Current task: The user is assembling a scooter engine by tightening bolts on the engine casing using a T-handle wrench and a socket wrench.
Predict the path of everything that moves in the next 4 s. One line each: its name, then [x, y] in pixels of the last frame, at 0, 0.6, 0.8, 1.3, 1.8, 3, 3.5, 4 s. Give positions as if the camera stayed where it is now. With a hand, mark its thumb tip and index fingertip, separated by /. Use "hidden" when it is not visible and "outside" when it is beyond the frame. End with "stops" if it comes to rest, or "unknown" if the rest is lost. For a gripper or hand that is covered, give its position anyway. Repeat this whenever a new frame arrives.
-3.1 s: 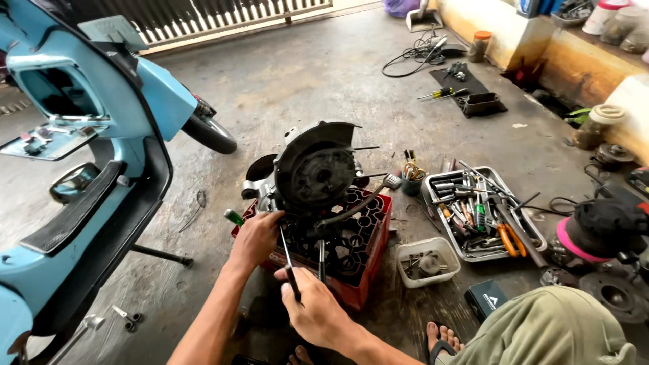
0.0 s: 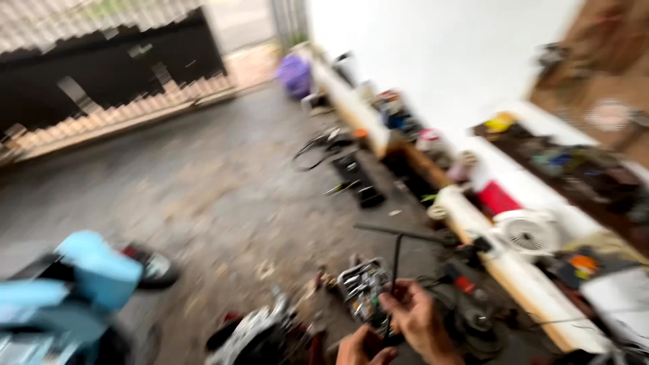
black T-handle socket wrench: [393, 276] outside outside outside outside outside outside outside
right hand: [375, 298]/[375, 288] outside outside outside outside outside outside outside

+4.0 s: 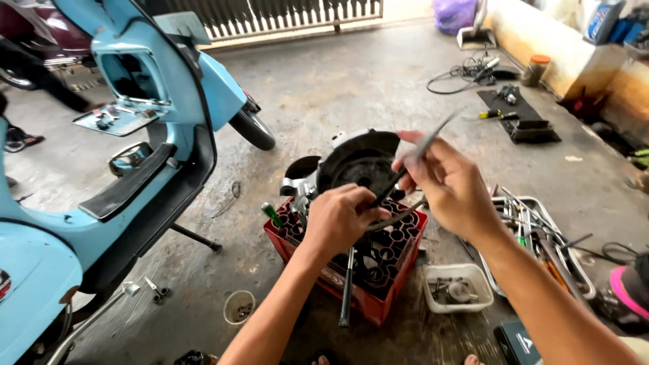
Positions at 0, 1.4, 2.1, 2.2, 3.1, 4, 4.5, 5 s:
black T-handle socket wrench: [400, 174] [400, 186] [413, 180] [412, 178] [430, 168] [333, 184] [340, 204] [350, 258]
left hand: [386, 213]/[377, 201] [329, 217]/[329, 194] [336, 216]/[317, 191] [335, 214]/[319, 192] [342, 210]/[333, 210] [327, 247]/[328, 236] [302, 242]/[307, 237] [295, 239]/[293, 231]
right hand: [411, 161]/[400, 138] [452, 170]/[450, 145] [481, 153]/[475, 143] [480, 152]/[475, 139] [476, 150]/[474, 124] [320, 177]/[312, 158] [346, 178]/[340, 174] [362, 273]/[349, 254]

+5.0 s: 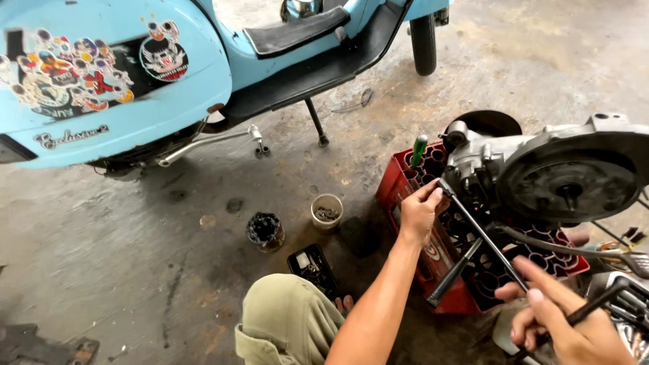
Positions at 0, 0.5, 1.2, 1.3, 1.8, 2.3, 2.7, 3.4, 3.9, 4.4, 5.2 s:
black T-handle socket wrench: [499, 253] [389, 204] [357, 223] [361, 229] [369, 247] stops
black rectangular tray of bolts: [312, 270] [312, 270] [309, 267] [310, 265] [303, 250] [304, 244] [310, 260] [317, 261] [321, 257] [323, 257] [327, 253]
left hand: [440, 190]/[440, 180] [348, 180]/[342, 188] [292, 269]/[282, 265] [291, 267]/[282, 262] [283, 246]/[279, 245] [279, 234]/[276, 231] [283, 253]/[278, 252] [289, 254]/[284, 253] [295, 251]/[288, 253] [297, 252]/[290, 253] [302, 248]/[297, 249]
right hand: [536, 289]/[524, 256] [436, 251]/[420, 230] [363, 268]/[364, 246] [364, 277]/[366, 251] [357, 254]/[355, 243] [344, 227]/[337, 217] [329, 253]/[323, 245] [332, 256]/[324, 247] [335, 258]/[326, 249] [336, 261]/[332, 252] [346, 268]/[345, 261]

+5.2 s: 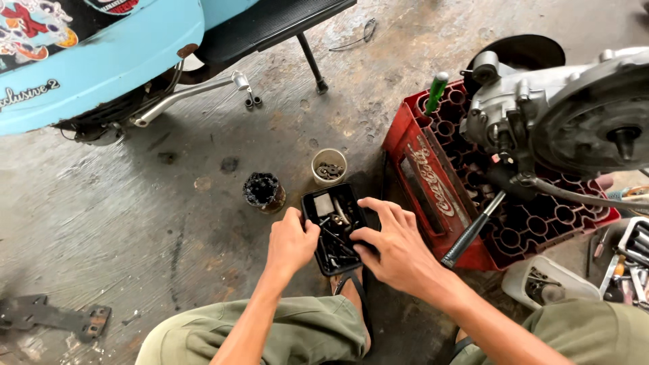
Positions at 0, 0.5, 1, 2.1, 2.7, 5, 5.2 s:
black T-handle socket wrench: hidden hidden hidden outside outside [522, 174] [525, 174]
black rectangular tray of bolts: [336, 229] [315, 234] hidden hidden hidden hidden hidden
left hand: [308, 223]/[302, 224] [295, 236]/[289, 237] [331, 210]/[328, 210] outside outside [527, 57]/[523, 52] [524, 58]/[519, 55]
right hand: [360, 248]/[358, 240] [554, 262]/[545, 276] outside outside outside [495, 235]/[521, 209] unknown

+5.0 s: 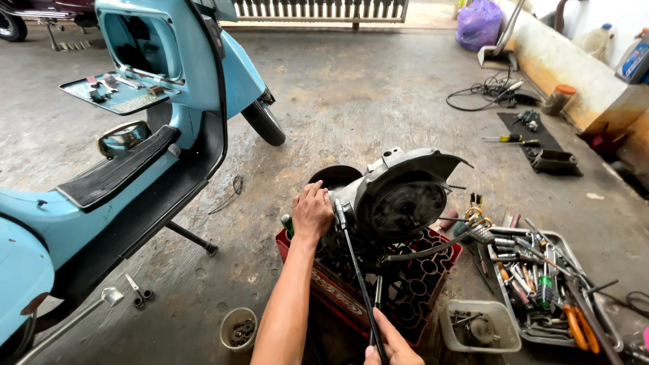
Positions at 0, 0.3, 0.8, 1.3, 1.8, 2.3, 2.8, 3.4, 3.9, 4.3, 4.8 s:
black T-handle socket wrench: [361, 284] [361, 285] [362, 289] [363, 293] [371, 284] [373, 306] [374, 329] outside [573, 322] [514, 319] [472, 306]
left hand: [328, 196]/[326, 190] [326, 196]/[325, 192] [327, 196]/[326, 191] [328, 197]/[326, 191] [327, 199]/[326, 194] [316, 200]/[317, 184] [302, 216]/[305, 208] [305, 338]/[317, 319] [428, 302]/[435, 302] [423, 287]/[430, 276] [367, 268]/[382, 262]

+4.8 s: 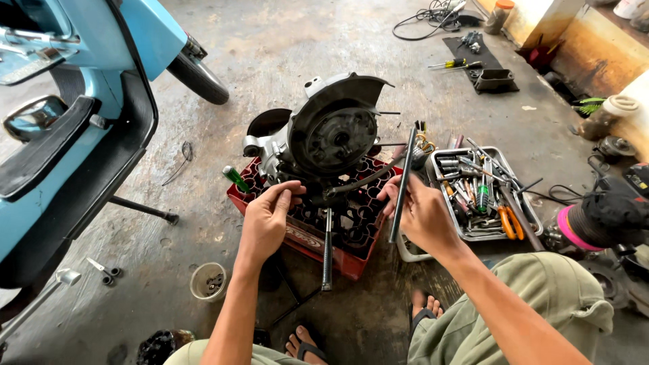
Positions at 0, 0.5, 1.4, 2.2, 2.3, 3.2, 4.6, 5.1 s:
black T-handle socket wrench: [360, 198] [334, 204] [335, 236] hidden hidden [318, 222] stops
translucent plastic tub of parts: [414, 246] [414, 246] [414, 246] [431, 227] [429, 229] [439, 233] [350, 233] [347, 235]
left hand: [288, 192]/[302, 184] [264, 187]/[278, 179] [335, 243]/[334, 232] [417, 173]/[422, 165] [421, 173]/[424, 165] [322, 152]/[327, 146] [301, 226]/[301, 218] [302, 226]/[301, 219]
right hand: [385, 191]/[382, 195] [352, 220]/[352, 220] [363, 240]/[365, 237] [451, 206]/[449, 205] [444, 214]/[442, 213] [469, 216]/[469, 224] [378, 211]/[385, 218] [346, 212]/[341, 200]

